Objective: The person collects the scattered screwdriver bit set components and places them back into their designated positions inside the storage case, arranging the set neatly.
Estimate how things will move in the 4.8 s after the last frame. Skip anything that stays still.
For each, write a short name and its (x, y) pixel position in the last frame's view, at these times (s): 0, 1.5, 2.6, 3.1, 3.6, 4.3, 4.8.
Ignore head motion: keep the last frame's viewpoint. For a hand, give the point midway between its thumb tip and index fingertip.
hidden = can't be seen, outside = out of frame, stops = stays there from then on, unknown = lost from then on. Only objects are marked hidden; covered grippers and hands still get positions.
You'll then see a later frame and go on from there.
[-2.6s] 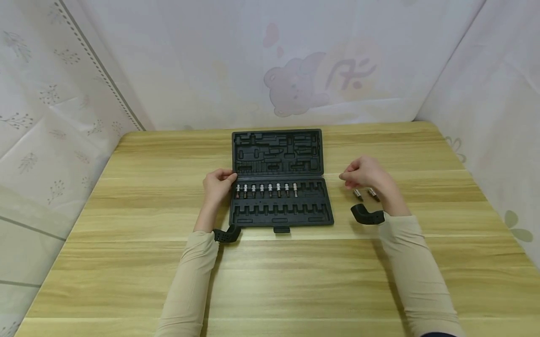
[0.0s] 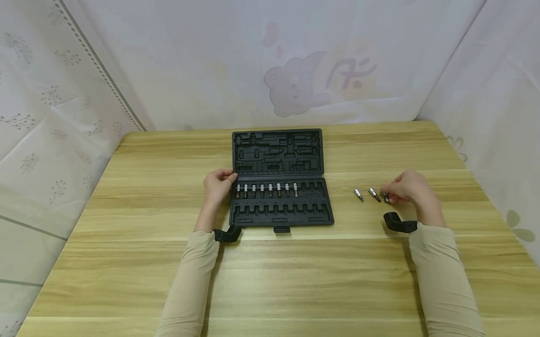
silver screwdriver bit socket: (386, 197) (344, 188) (319, 188) (308, 188) stops
right hand: (396, 194) (354, 184) (329, 184) (317, 184) (315, 187) (318, 187) (332, 183)

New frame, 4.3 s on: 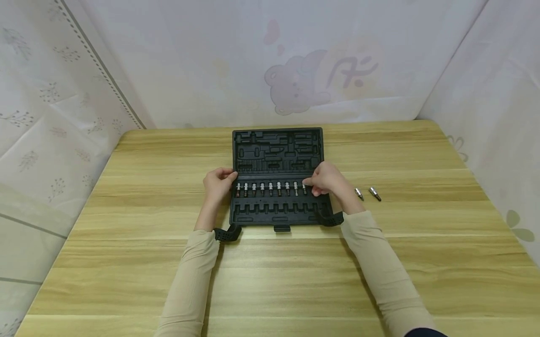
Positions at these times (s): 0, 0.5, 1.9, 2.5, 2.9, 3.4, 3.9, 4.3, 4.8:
silver screwdriver bit socket: (375, 194) (375, 194) (375, 194) (375, 194) (375, 194) (373, 195) (367, 194) (359, 192) (342, 191)
right hand: (318, 186) (333, 183) (371, 184) (384, 187) (383, 192) (383, 194) (378, 191) (369, 190) (351, 188)

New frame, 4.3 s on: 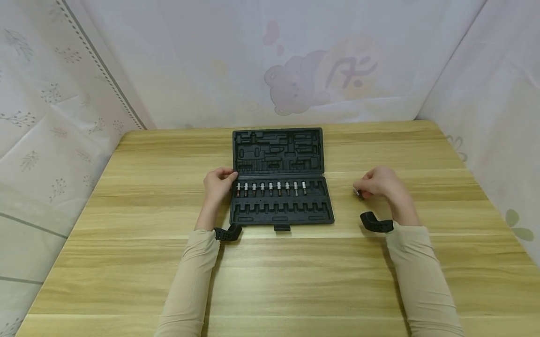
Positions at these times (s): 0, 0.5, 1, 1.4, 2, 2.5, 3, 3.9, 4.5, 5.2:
silver screwdriver bit socket: (359, 192) (341, 191) (325, 188) (316, 187) stops
right hand: (369, 190) (351, 188) (335, 185) (325, 184) (324, 186) (324, 184) (325, 182) (324, 184) (323, 184) (334, 182)

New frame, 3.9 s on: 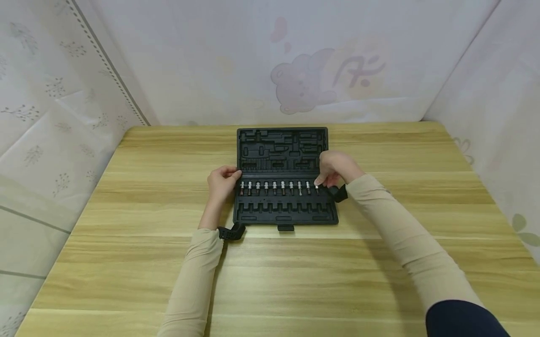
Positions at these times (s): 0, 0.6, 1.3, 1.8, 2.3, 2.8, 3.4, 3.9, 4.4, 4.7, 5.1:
silver screwdriver bit socket: (365, 197) (365, 197) (365, 197) (365, 197) (365, 197) (364, 196) (365, 196) (361, 196) (345, 189) (335, 186) (327, 185)
right hand: (329, 185) (328, 185) (339, 183) (351, 185) (366, 189) (374, 193) (373, 195) (370, 194) (356, 188) (347, 185) (338, 184)

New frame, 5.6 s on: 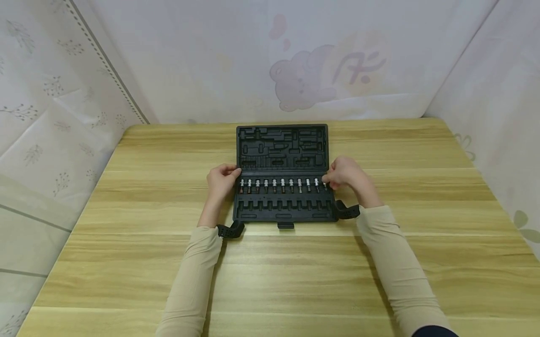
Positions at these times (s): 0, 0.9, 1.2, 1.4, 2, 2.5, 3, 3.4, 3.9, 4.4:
black plastic tool case lid: (283, 148) (283, 148) (283, 148) (283, 148) (282, 147) (282, 148) (283, 149) (284, 151) (285, 158) (286, 176)
left hand: (248, 168) (248, 167) (247, 163) (244, 152) (246, 130) (245, 129) (242, 132) (242, 135) (240, 153) (241, 184)
right hand: (338, 182) (338, 180) (337, 159) (338, 146) (336, 133) (338, 132) (342, 133) (346, 139) (350, 152) (350, 179)

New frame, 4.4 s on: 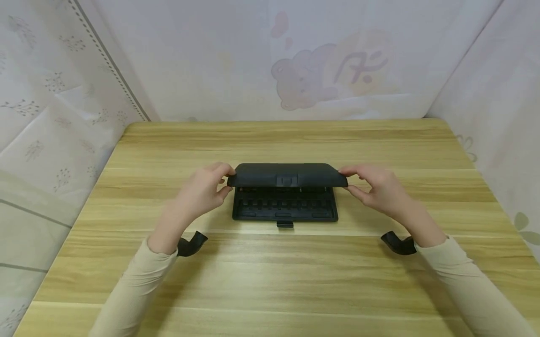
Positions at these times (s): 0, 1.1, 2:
black plastic tool case lid: (287, 175) (284, 193) (284, 193)
left hand: (242, 183) (244, 214) (281, 216)
right hand: (351, 179) (336, 216) (300, 219)

